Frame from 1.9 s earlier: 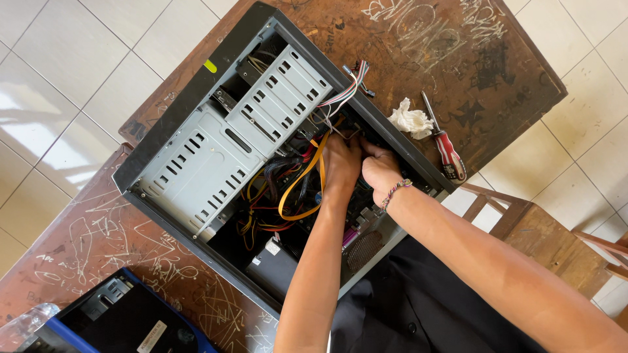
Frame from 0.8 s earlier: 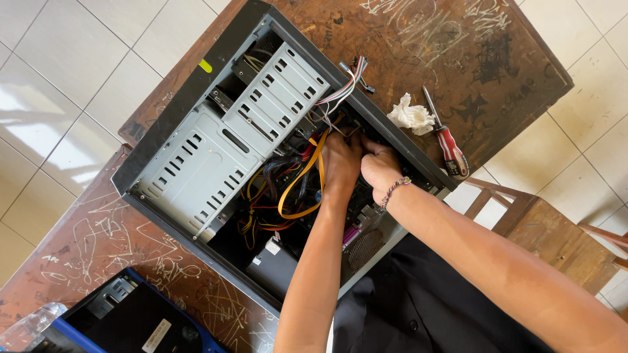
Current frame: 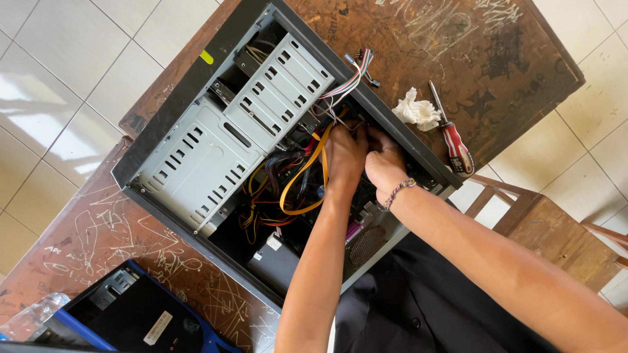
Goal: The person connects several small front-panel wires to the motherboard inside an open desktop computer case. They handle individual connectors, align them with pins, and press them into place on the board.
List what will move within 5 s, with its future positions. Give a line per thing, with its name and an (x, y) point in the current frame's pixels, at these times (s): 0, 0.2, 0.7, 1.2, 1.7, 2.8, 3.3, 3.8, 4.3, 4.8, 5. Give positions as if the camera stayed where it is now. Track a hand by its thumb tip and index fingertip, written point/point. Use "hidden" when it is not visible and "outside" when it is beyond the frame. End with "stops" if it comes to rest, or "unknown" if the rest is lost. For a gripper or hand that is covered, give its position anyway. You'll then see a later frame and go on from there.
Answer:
multicolored front-panel ribbon cable: (354, 80) (354, 80) (354, 80) (354, 80) (354, 80) (354, 80) (354, 80) (354, 80) (354, 80) (354, 80) (365, 71)
thin white twisted connector wires: (335, 116) (335, 114) (337, 116) (335, 113) (337, 112) (328, 106) (322, 110) (335, 114) stops
left hand: (363, 128)/(362, 128) (363, 129)/(362, 126) (361, 133)/(363, 126) (362, 132)/(362, 127) (365, 130)/(362, 128) (358, 125)/(353, 126) (352, 121)/(345, 134) (362, 143)/(360, 136) (411, 218)/(405, 204) (392, 206)/(384, 197) (384, 204)/(381, 200)
right hand: (373, 155)/(365, 131) (371, 168)/(376, 137) (443, 178)/(450, 145) (448, 175)/(446, 143) (449, 175)/(451, 144) (453, 174)/(450, 145) (454, 177)/(449, 150) (453, 179)/(451, 151) (460, 168)/(438, 148) (399, 77)/(391, 47) (371, 74)/(353, 53)

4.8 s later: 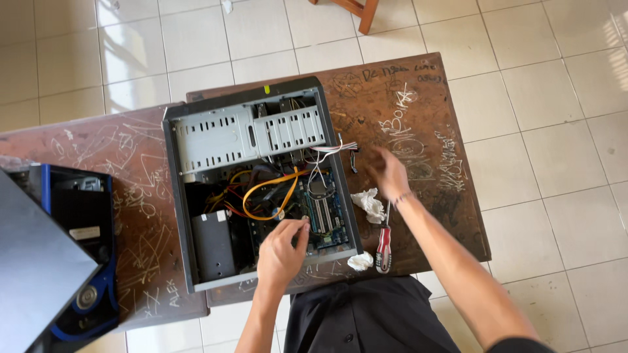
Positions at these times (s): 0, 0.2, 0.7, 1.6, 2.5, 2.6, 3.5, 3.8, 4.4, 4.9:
multicolored front-panel ribbon cable: (339, 148) (343, 146) (377, 154) (347, 177) (344, 177) (345, 176) (349, 175) (348, 179) (376, 153) (364, 150)
left hand: (306, 228)/(306, 222) (302, 225)/(304, 223) (299, 223)/(301, 220) (331, 228)/(323, 208) (321, 226)/(313, 208) (325, 228)/(316, 209) (354, 262)/(349, 239) (315, 171)/(308, 159) (329, 153)/(329, 147) (285, 170)/(295, 170)
right hand: (365, 168)/(370, 148) (351, 156)/(347, 138) (379, 173)/(381, 184) (343, 203)/(353, 200) (347, 208)/(340, 194) (348, 206)/(340, 194) (352, 204)/(344, 198) (356, 210)/(346, 204) (408, 167)/(397, 165) (399, 159)/(394, 155)

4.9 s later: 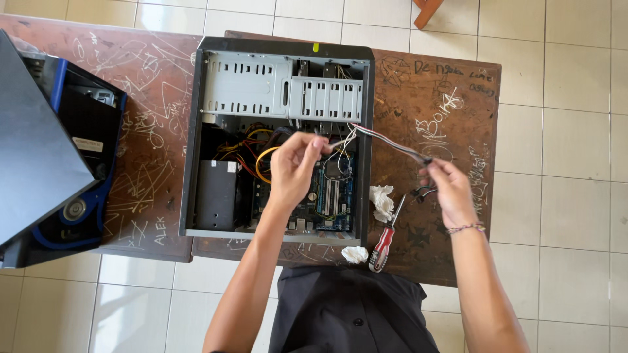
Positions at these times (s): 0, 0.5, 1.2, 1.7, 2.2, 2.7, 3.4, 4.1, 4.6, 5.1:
multicolored front-panel ribbon cable: (397, 146) (373, 135) stops
left hand: (318, 141)/(328, 144) (348, 160)/(348, 159) (350, 170)/(351, 167) (336, 158)/(335, 154) (331, 176)/(334, 177) (326, 187)/(331, 184) (320, 189)/(332, 187) stops
right hand: (432, 166)/(427, 160) (407, 151)/(413, 138) (358, 158)/(352, 158) (357, 151)/(353, 149) (354, 199)/(374, 169) (354, 191)/(368, 170) (355, 186)/(370, 165) (357, 186)/(368, 168) (357, 185)/(367, 168) (356, 190)/(367, 173)

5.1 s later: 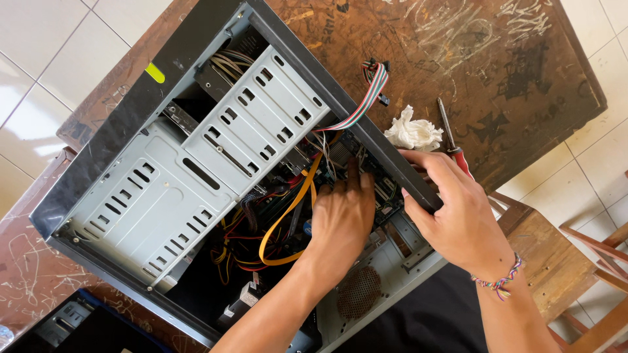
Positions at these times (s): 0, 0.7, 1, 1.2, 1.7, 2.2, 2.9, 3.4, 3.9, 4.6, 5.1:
thin white twisted connector wires: (325, 147) (324, 147) (322, 144) (318, 135) (318, 135) (319, 135) (317, 134) (316, 134) (317, 134) (321, 132) (323, 130)
left hand: (351, 200)/(361, 180) (347, 186)/(354, 165) (341, 182)/(347, 153) (357, 169)/(348, 170) (352, 159)/(351, 143) (351, 150)/(357, 148) (350, 166)/(346, 144) (352, 163)/(350, 143) (350, 141)/(347, 136) (357, 160)/(359, 154) (353, 160)/(355, 149)
right hand: (407, 191)/(401, 158) (410, 191)/(401, 160) (412, 192)/(401, 161) (412, 194)/(403, 163) (412, 194)/(406, 170) (413, 194)/(405, 171) (415, 195)/(407, 167) (414, 196)/(404, 164) (408, 188)/(431, 157) (351, 170)/(353, 154) (356, 174)/(354, 165)

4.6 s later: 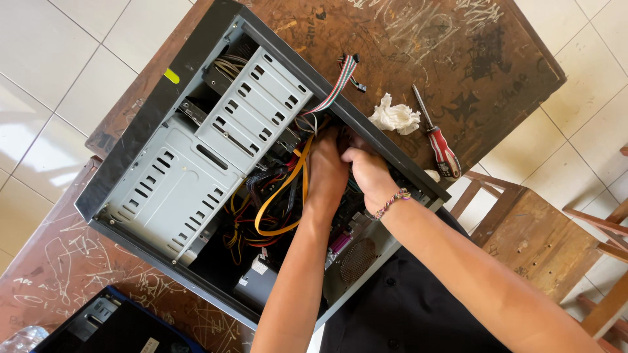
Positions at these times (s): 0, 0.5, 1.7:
left hand: (345, 144)/(346, 140) (341, 146)/(343, 137) (339, 154)/(336, 127)
right hand: (341, 155)/(342, 143) (346, 159)/(345, 153) (340, 178)/(348, 146)

